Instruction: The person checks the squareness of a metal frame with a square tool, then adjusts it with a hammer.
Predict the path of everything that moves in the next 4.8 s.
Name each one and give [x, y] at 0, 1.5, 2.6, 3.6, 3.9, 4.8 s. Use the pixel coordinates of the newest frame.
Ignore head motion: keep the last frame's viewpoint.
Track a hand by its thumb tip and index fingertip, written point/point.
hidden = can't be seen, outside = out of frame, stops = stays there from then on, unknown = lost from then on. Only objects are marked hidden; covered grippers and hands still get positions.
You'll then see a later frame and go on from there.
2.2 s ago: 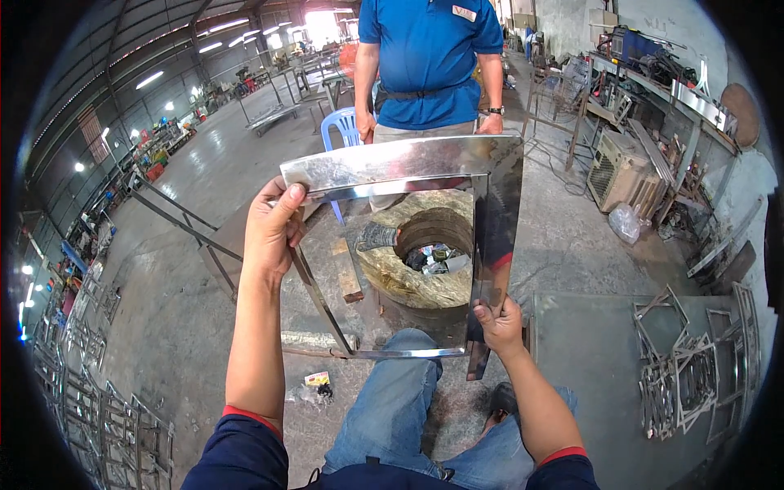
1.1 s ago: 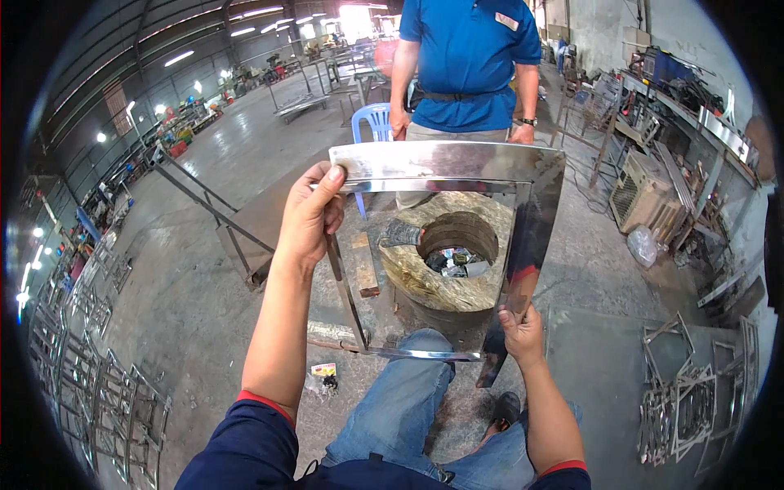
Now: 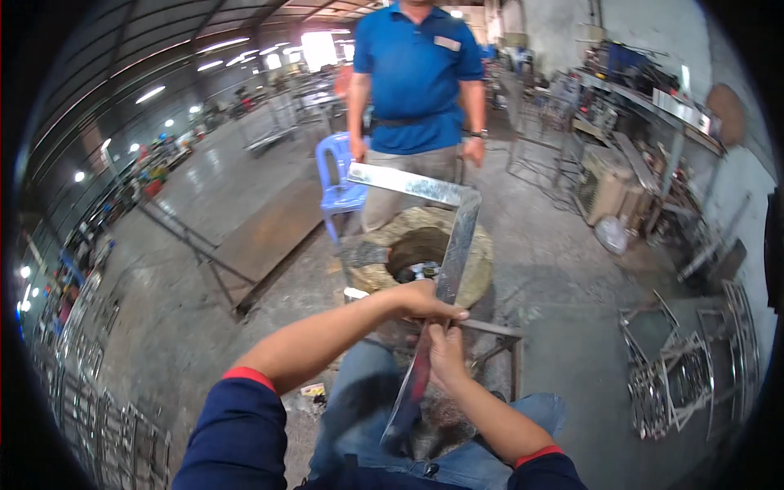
rectangular steel tube frame: [484, 327] [339, 205] [359, 205] [346, 211] [345, 214] [311, 252]
L-shaped steel square tool: [463, 233] [615, 280] [596, 376] stops
left hand: [464, 319]/[446, 318] [304, 230]/[311, 247] [314, 220]/[318, 234] [308, 223]/[313, 239] [308, 225]/[312, 240] [265, 250]/[262, 272]
right hand: [431, 322]/[429, 312] [596, 310]/[595, 311] [409, 214]/[419, 227] [402, 213]/[417, 228] [402, 217]/[415, 230] [493, 316]/[501, 312]

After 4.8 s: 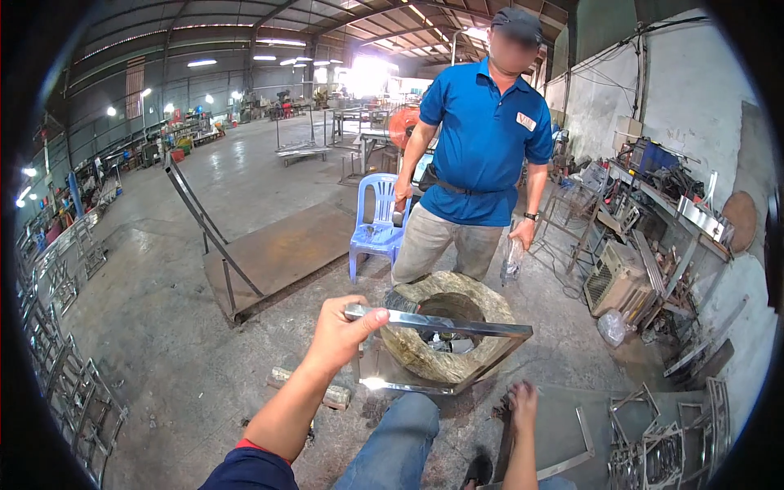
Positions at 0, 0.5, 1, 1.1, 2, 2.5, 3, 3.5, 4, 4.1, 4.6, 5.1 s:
rectangular steel tube frame: [441, 325] [457, 332] [468, 319] [461, 314] [476, 292] [463, 291] [468, 285] [467, 281] [472, 281] [470, 281] [465, 284] [475, 365]
L-shaped steel square tool: [582, 458] [582, 458] [664, 404] [682, 374] [552, 300] [535, 297] [541, 294] [536, 290] [533, 291] [533, 292] [535, 297] [528, 302]
left hand: [390, 309]/[372, 327] [384, 306]/[371, 322] [383, 298]/[368, 314] [378, 295]/[364, 312] [412, 275]/[409, 274] [402, 275]/[400, 275] [406, 269]/[404, 269] [407, 266]/[406, 266] [411, 265]/[410, 267] [412, 265]/[410, 267] [395, 268]/[402, 279] [488, 369]/[506, 353]
right hand: [524, 394]/[528, 391] [523, 463]/[519, 473] [560, 440]/[563, 444] [579, 422]/[580, 423] [514, 385]/[516, 377] [501, 389]/[505, 378] [502, 386]/[506, 375] [500, 384]/[505, 371] [501, 384]/[505, 372] [502, 385]/[506, 372] [499, 385]/[505, 375] [495, 387]/[498, 379]

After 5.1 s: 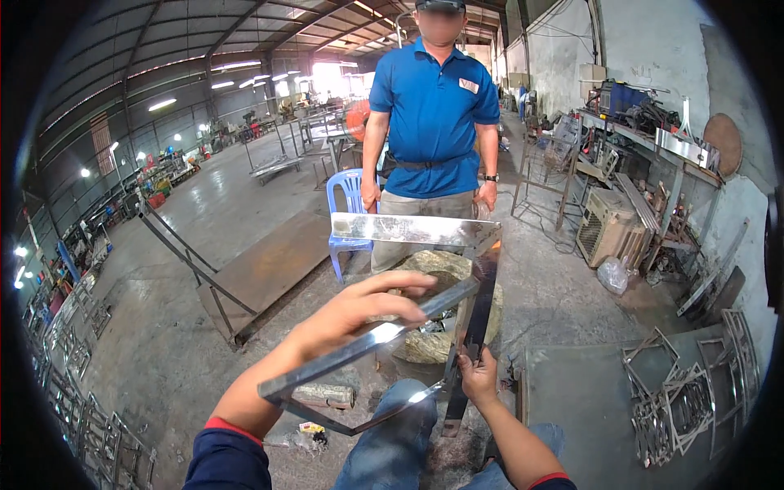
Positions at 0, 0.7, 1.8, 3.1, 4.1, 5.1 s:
rectangular steel tube frame: [380, 337] [436, 357] [394, 266] [408, 252] [408, 258] [373, 301]
L-shaped steel square tool: [488, 260] [539, 250] [494, 258] [493, 260] [495, 259] [569, 375]
left hand: [400, 340]/[413, 318] [369, 316]/[351, 291] [328, 263]/[326, 259] [341, 246]/[339, 256] [338, 252]/[338, 260] [276, 269]/[298, 284]
right hand: [459, 357]/[464, 348] [504, 342]/[503, 339] [473, 361]/[479, 351] [474, 357]/[478, 343] [474, 359]/[480, 345] [550, 388]/[549, 398]

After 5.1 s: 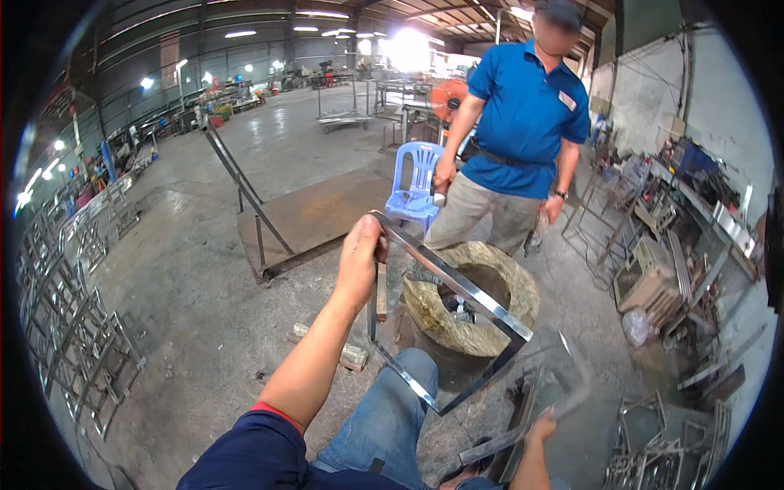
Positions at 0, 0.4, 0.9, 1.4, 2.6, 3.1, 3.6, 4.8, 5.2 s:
rectangular steel tube frame: [453, 278] [457, 263] [456, 264] [417, 249] [453, 189] [447, 227] [440, 225] [414, 226] [440, 225]
L-shaped steel square tool: [570, 402] [547, 448] [562, 412] stops
left hand: [366, 218]/[380, 240] [385, 215]/[393, 230] [415, 306]/[408, 275] [394, 307]/[401, 339] [391, 196]/[383, 223] [413, 233]/[409, 246] [406, 235]/[405, 248] [390, 239]/[390, 252] [394, 229]/[388, 245]
right hand: [549, 409]/[544, 418] [555, 434]/[547, 445] [460, 389]/[455, 386] [450, 317]/[452, 306] [497, 261]/[489, 275] [486, 262]/[489, 280] [483, 258]/[485, 273] [472, 256]/[476, 268] [481, 282]/[484, 298]

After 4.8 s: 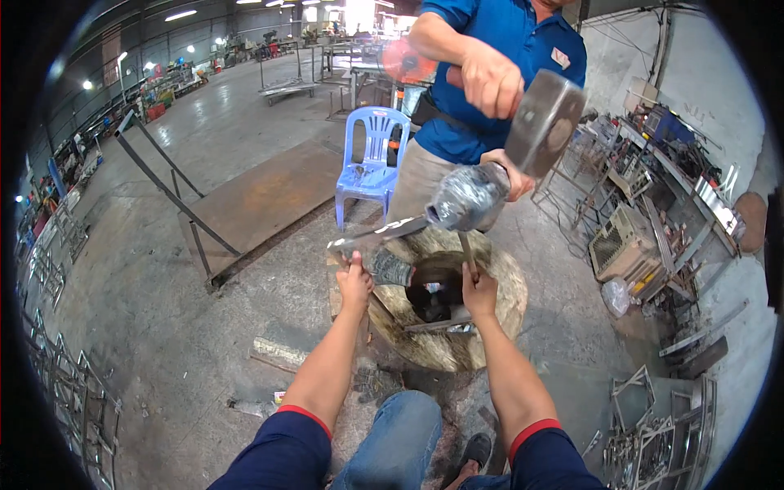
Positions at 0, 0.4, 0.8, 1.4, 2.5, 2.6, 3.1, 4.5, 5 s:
rectangular steel tube frame: [390, 232] [432, 243] [377, 324] [415, 326] [500, 306] [490, 293] [468, 275] [483, 296] [513, 293]
L-shaped steel square tool: [590, 447] [590, 447] [590, 447] [576, 484] [733, 406] [727, 419] [707, 433] hidden [673, 384]
left hand: [358, 252]/[360, 270] [365, 259]/[359, 283] [321, 331]/[317, 368] [307, 382]/[302, 418] [385, 314]/[373, 306] [384, 306]/[373, 289] [370, 292]/[367, 277] [386, 316]/[377, 302] [434, 294]/[424, 287]
right hand: [470, 266]/[474, 279] [491, 315]/[493, 330] [521, 424]/[508, 428] [552, 438]/[539, 433] [538, 405]/[540, 403] [529, 408]/[531, 404] [512, 408]/[518, 399] [508, 421]/[518, 405] [529, 411]/[538, 386]

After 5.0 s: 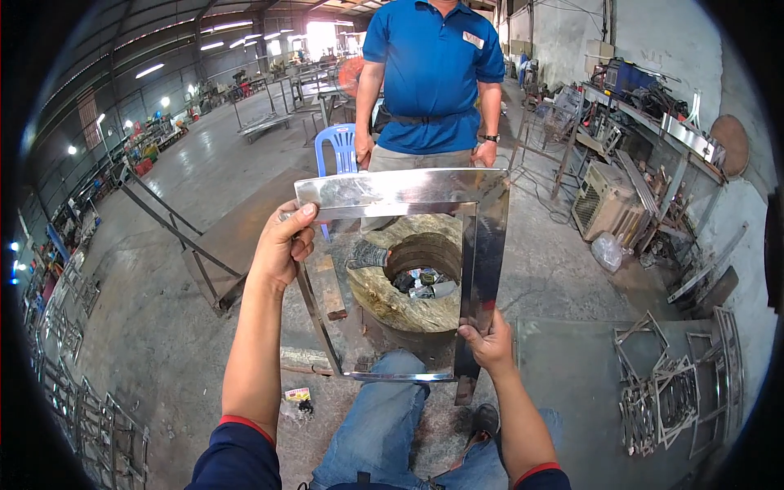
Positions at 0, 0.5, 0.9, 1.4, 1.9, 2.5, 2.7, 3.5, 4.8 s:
rectangular steel tube frame: [390, 209] [391, 206] [381, 210] [372, 220] [375, 223] [380, 216] [384, 214] [370, 255] [369, 241]
L-shaped steel square tool: [492, 214] [487, 209] [482, 210] [480, 215] [489, 220] [489, 218] [488, 216] [496, 227] [516, 213]
left hand: [312, 205]/[317, 210] [319, 197]/[327, 212] [306, 205]/[314, 212] [287, 218]/[295, 222] [287, 220]/[294, 222] [285, 206]/[302, 218] [296, 204]/[310, 220] [254, 271]/[280, 246] [311, 275]/[307, 242]
right hand: [461, 328]/[472, 308] [461, 324]/[467, 306] [457, 325]/[462, 305] [454, 333]/[460, 316] [456, 335]/[462, 321] [457, 334]/[463, 313] [459, 332]/[465, 308] [458, 322]/[465, 307] [485, 326]/[481, 319]

